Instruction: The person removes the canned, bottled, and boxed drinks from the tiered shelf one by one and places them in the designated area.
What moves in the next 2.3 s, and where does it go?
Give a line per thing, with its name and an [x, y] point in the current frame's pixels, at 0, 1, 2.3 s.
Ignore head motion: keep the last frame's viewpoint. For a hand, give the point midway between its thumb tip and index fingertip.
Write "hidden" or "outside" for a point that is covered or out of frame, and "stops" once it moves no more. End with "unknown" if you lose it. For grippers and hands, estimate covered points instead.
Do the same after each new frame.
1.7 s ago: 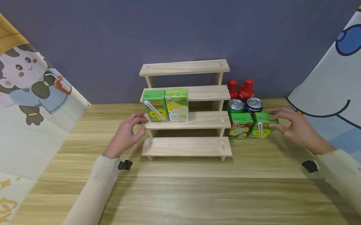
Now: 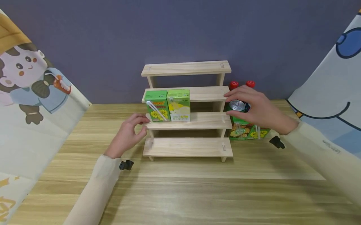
right hand: [230, 110] [193, 100] [179, 100]

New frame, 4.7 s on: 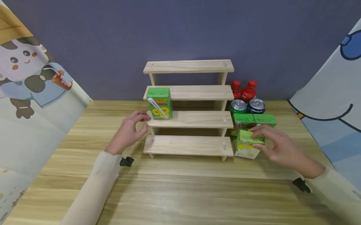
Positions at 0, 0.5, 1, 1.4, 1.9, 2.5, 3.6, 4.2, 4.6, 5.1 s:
light green and yellow drink carton: [249, 144] [247, 143] [244, 139] stops
green chrysanthemum tea carton: [160, 104] [160, 104] [160, 104] [160, 104] [160, 104] [160, 104] [160, 104] [185, 95] [230, 92] [284, 127]
right hand: [256, 145] [255, 144] [252, 141] [251, 139] [245, 129] [205, 109] [162, 98] [192, 89] [246, 88] [304, 124]

